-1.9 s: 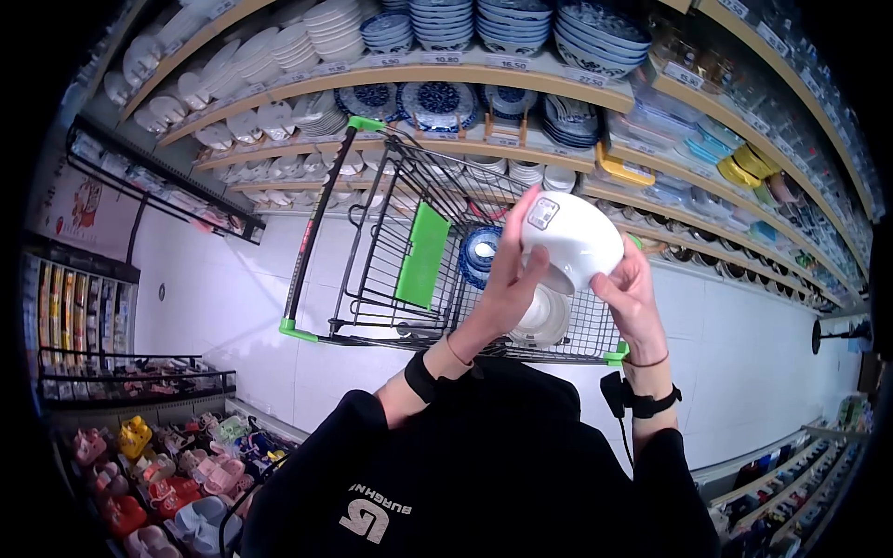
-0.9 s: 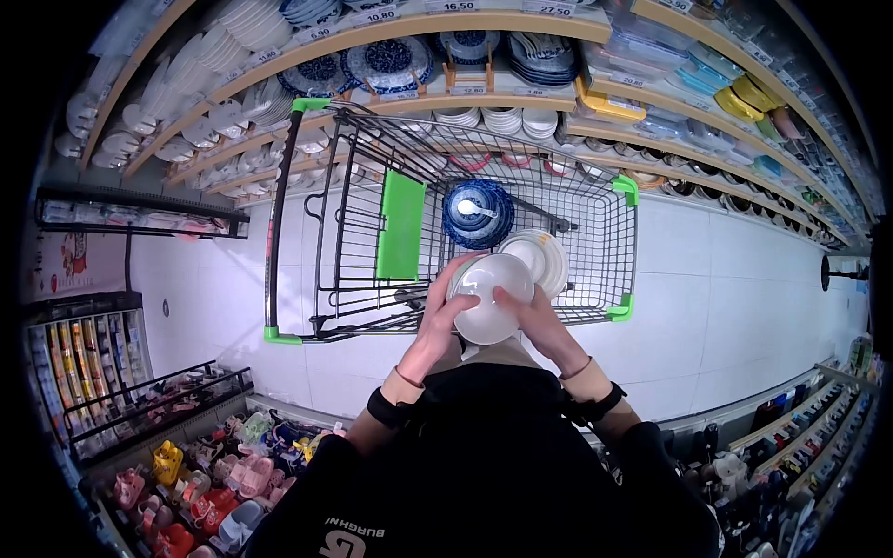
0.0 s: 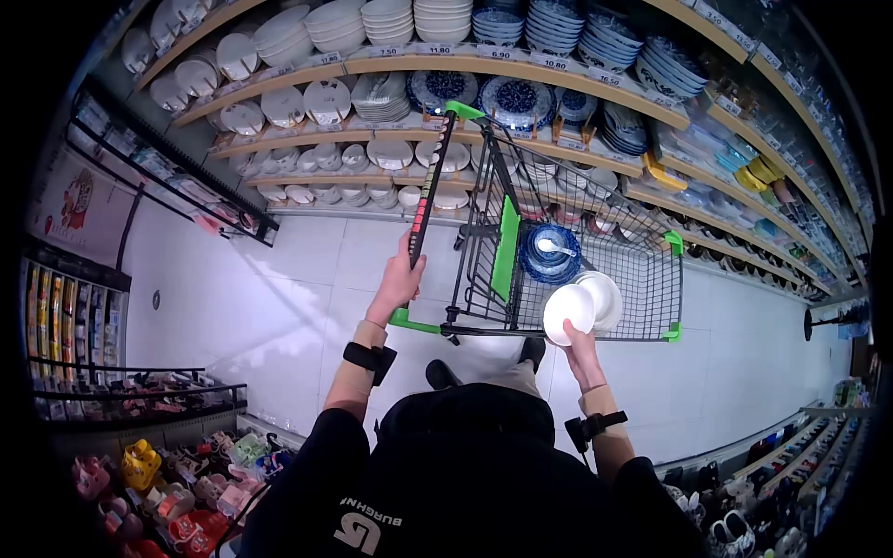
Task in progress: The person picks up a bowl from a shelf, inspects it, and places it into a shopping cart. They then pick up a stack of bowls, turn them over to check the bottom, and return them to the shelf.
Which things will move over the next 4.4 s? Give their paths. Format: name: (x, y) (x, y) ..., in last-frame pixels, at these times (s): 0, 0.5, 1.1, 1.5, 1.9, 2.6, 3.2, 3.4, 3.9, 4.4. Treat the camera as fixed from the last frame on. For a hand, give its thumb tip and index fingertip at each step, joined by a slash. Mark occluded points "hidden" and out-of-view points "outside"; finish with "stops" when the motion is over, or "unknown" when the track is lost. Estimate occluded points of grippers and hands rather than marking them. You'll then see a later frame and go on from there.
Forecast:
white ceramic bowl: (569, 314) (564, 327) (545, 313) (527, 314) (508, 311) (455, 316) (413, 310) (402, 307) (374, 299) (367, 297)
black and green shopping cart: (547, 251) (540, 257) (521, 256) (508, 259) (485, 253) (447, 256) (409, 252) (396, 250) (378, 246) (375, 245)
left hand: (424, 259)/(412, 230) (412, 256)/(404, 227) (385, 262)/(375, 236) (368, 266)/(358, 241) (343, 268)/(335, 242) (298, 266)/(290, 242) (262, 263)/(258, 241) (253, 263)/(250, 241) (236, 260)/(233, 240) (232, 260)/(230, 242)
right hand: (566, 318)/(569, 307) (558, 332)/(563, 320) (542, 319)/(546, 309) (526, 319)/(528, 313) (501, 318)/(510, 311) (451, 317)/(464, 311) (407, 312)/(421, 307) (395, 310)/(409, 306) (367, 303)/(382, 299) (359, 301)/(375, 299)

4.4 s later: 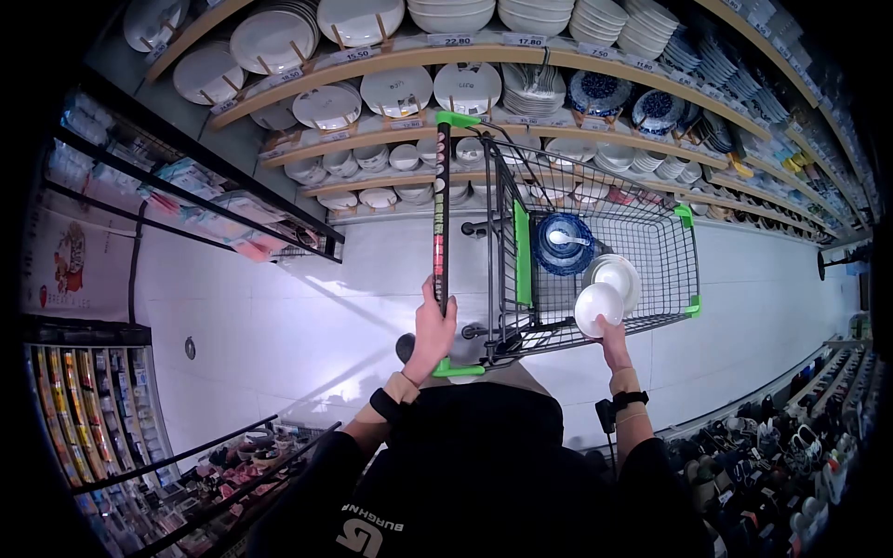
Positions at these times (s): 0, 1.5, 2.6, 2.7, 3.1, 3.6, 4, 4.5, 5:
white ceramic bowl: (599, 308) (279, 212) (393, 202) (395, 200) (401, 190) (399, 188) (398, 191) (409, 169) (425, 153)
left hand: (452, 300)/(434, 275) (275, 209)/(280, 195) (390, 200)/(392, 201) (393, 198)/(395, 198) (397, 190)/(398, 190) (396, 188)/(397, 188) (395, 191)/(394, 191) (403, 164)/(404, 159) (413, 146)/(411, 151)
right hand: (599, 314)/(601, 308) (291, 210)/(289, 178) (403, 197)/(408, 190) (406, 197)/(411, 190) (411, 188)/(417, 181) (411, 187)/(412, 180) (411, 185)/(416, 182) (423, 166)/(429, 166) (437, 150)/(447, 147)

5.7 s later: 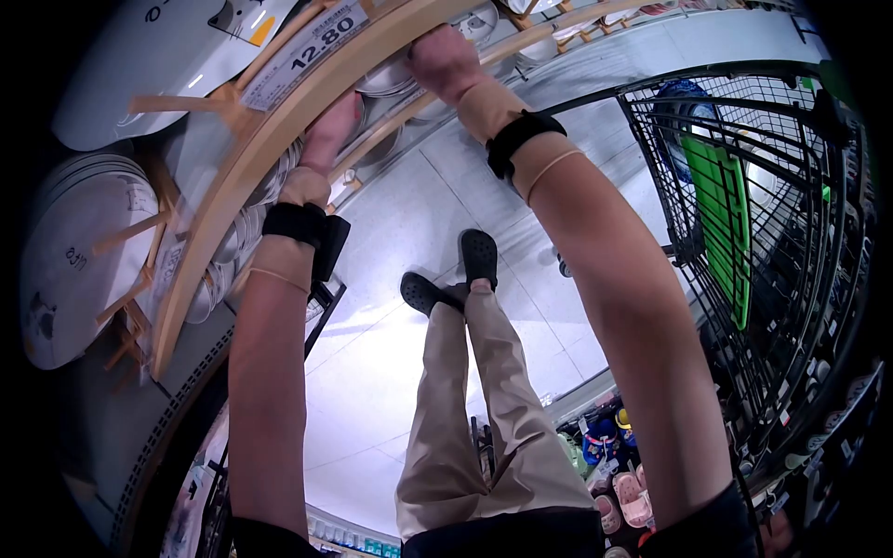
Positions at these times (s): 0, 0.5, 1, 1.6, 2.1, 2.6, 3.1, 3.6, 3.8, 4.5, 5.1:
white ceramic bowl: (388, 75) (391, 73) (398, 63) (393, 57) (396, 60) (395, 59) (399, 61) stops
left hand: (351, 68)/(353, 86) (359, 70)/(340, 64) (357, 81)/(349, 72) (368, 81)/(367, 79) (367, 85)/(364, 66) (348, 78)/(347, 66) (364, 78)/(370, 81) (368, 80)/(373, 73) (367, 77)/(369, 72) (377, 77)/(365, 60) (371, 73)/(381, 78)
right hand: (407, 56)/(419, 51) (423, 41)/(439, 48) (444, 92)/(444, 67) (410, 62)/(426, 62) (418, 62)/(426, 59) (426, 57)/(448, 56) (388, 75)/(441, 65) (385, 76)/(437, 62) (380, 74)/(437, 55) (371, 86)/(439, 60) (374, 82)/(451, 52)

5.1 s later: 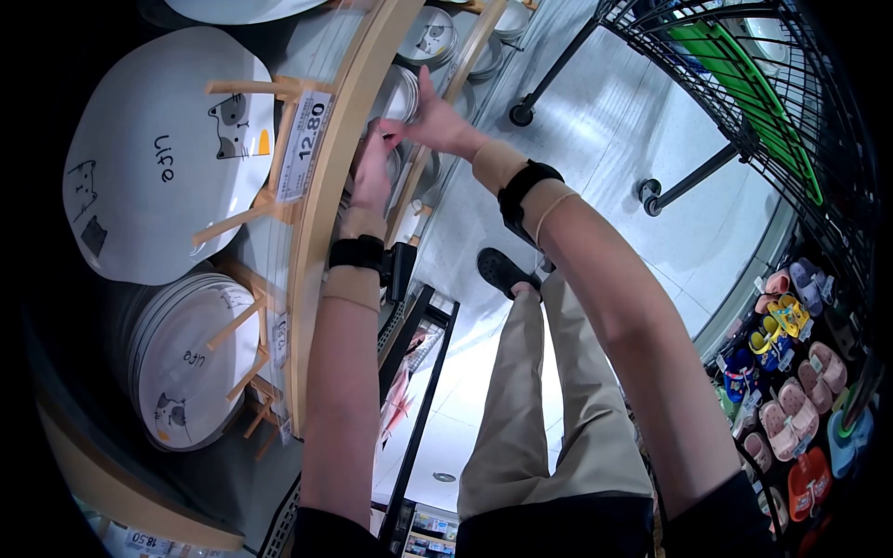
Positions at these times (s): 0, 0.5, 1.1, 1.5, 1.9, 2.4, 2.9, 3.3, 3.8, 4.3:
left hand: (378, 119)/(389, 117) (379, 121)/(387, 121) (426, 201)/(405, 188) (361, 143)/(360, 146) (368, 130)/(369, 125) (368, 126)/(371, 126) (449, 252)/(448, 236) (509, 348)/(506, 329) (669, 404)/(662, 374) (784, 515)/(813, 503)
right hand: (381, 126)/(430, 67) (379, 132)/(409, 74) (454, 216)/(487, 165) (409, 115)/(438, 70) (401, 92)/(404, 66) (406, 90)/(412, 61) (541, 245)/(540, 213) (636, 340)/(630, 321) (713, 474)/(699, 454) (802, 521)/(798, 532)

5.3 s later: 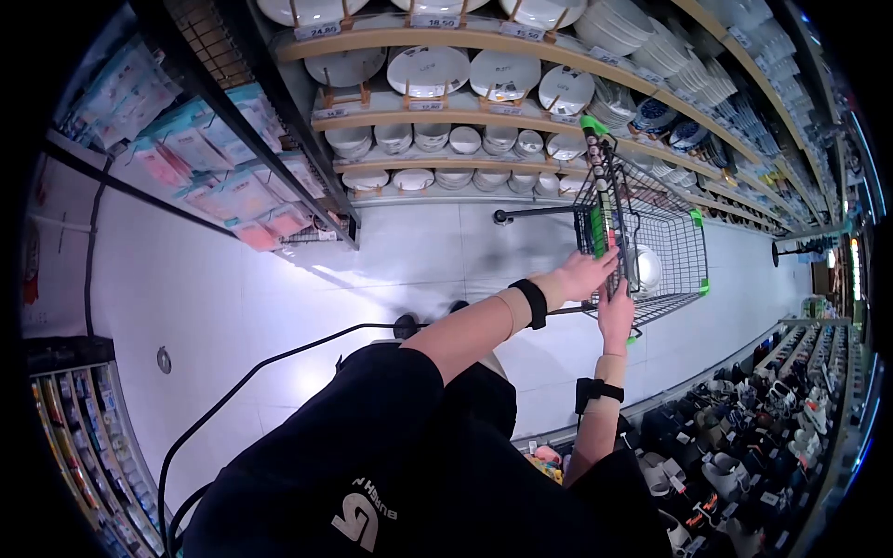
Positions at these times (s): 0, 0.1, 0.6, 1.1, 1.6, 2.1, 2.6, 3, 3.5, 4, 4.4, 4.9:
black and green shopping cart: (635, 240) (638, 235) (627, 244) (613, 248) (617, 253) (617, 254) (608, 252) (598, 251) (602, 252) (599, 251) (597, 252) (600, 263)
left hand: (585, 286)/(613, 262) (582, 285)/(615, 262) (605, 284)/(605, 277) (626, 253)/(608, 250) (619, 255)/(605, 250) (621, 255)/(608, 252) (617, 258)/(610, 261) (618, 258)/(611, 262) (620, 240)/(622, 221) (591, 229)/(580, 210) (587, 227)/(573, 227) (582, 228)/(566, 230)
right hand: (603, 284)/(617, 286) (603, 284)/(617, 286) (599, 291)/(610, 290) (599, 288)/(607, 283) (602, 319)/(610, 306) (609, 323)/(608, 320) (656, 315)/(653, 304) (674, 292)/(672, 294) (670, 288)/(669, 292) (677, 290)/(676, 295) stops

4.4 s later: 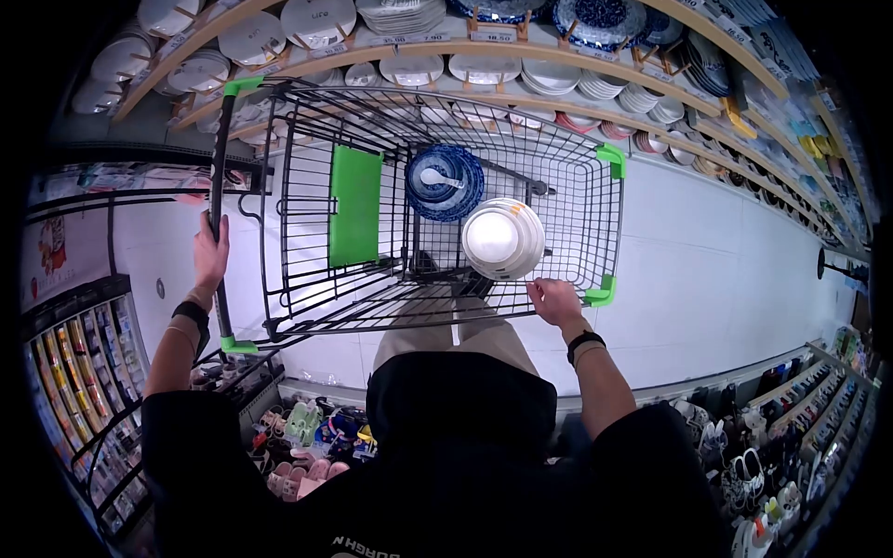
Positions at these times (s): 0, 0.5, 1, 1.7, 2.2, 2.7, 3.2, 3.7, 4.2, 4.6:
left hand: (223, 217)/(216, 218) (225, 217)/(217, 220) (223, 219)/(212, 216) (218, 215)/(207, 210) (313, 196)/(307, 179) (474, 233)/(465, 225) (462, 234)/(461, 225) (470, 240)/(465, 239) (466, 237)/(463, 234) (471, 233)/(464, 232)
right hand: (531, 286)/(537, 292) (531, 288)/(538, 291) (530, 292)/(535, 293) (531, 290)/(535, 291) (532, 288)/(534, 286) (533, 285)/(536, 281) (517, 235)/(518, 233) (515, 236)/(514, 235) (511, 231)/(511, 231) (510, 232)/(510, 225)

